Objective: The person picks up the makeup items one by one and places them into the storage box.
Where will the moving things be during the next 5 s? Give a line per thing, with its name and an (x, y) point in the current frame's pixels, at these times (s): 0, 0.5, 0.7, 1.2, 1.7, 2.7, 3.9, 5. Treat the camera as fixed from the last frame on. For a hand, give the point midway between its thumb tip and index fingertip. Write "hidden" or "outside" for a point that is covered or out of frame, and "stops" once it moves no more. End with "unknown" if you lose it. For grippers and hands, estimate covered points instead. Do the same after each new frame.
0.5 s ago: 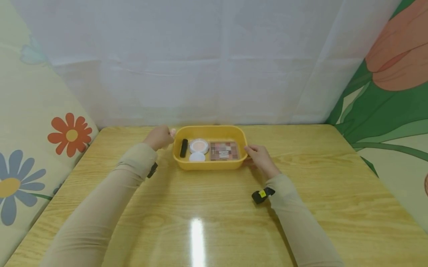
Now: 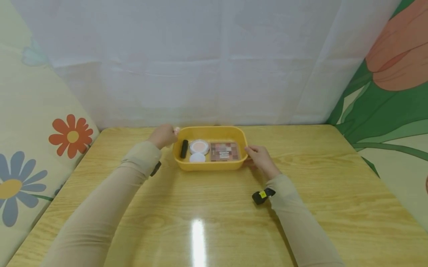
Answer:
small pale pink makeup tube: (177, 131) (181, 130) (184, 131) (187, 131) (192, 132) (201, 132) (206, 133) (210, 135)
left hand: (174, 138) (180, 137) (182, 137) (187, 136) (191, 138) (198, 138) (203, 138) (206, 139)

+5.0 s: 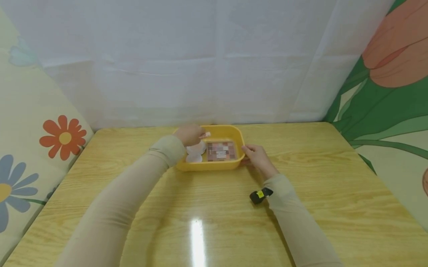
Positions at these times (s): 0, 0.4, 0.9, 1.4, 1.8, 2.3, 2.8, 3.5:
small pale pink makeup tube: (207, 134) (209, 134) (212, 134) (215, 133) (214, 134) (216, 135) (217, 138) hidden
left hand: (203, 139) (203, 137) (208, 137) (210, 136) (212, 137) (216, 137) (218, 140) unknown

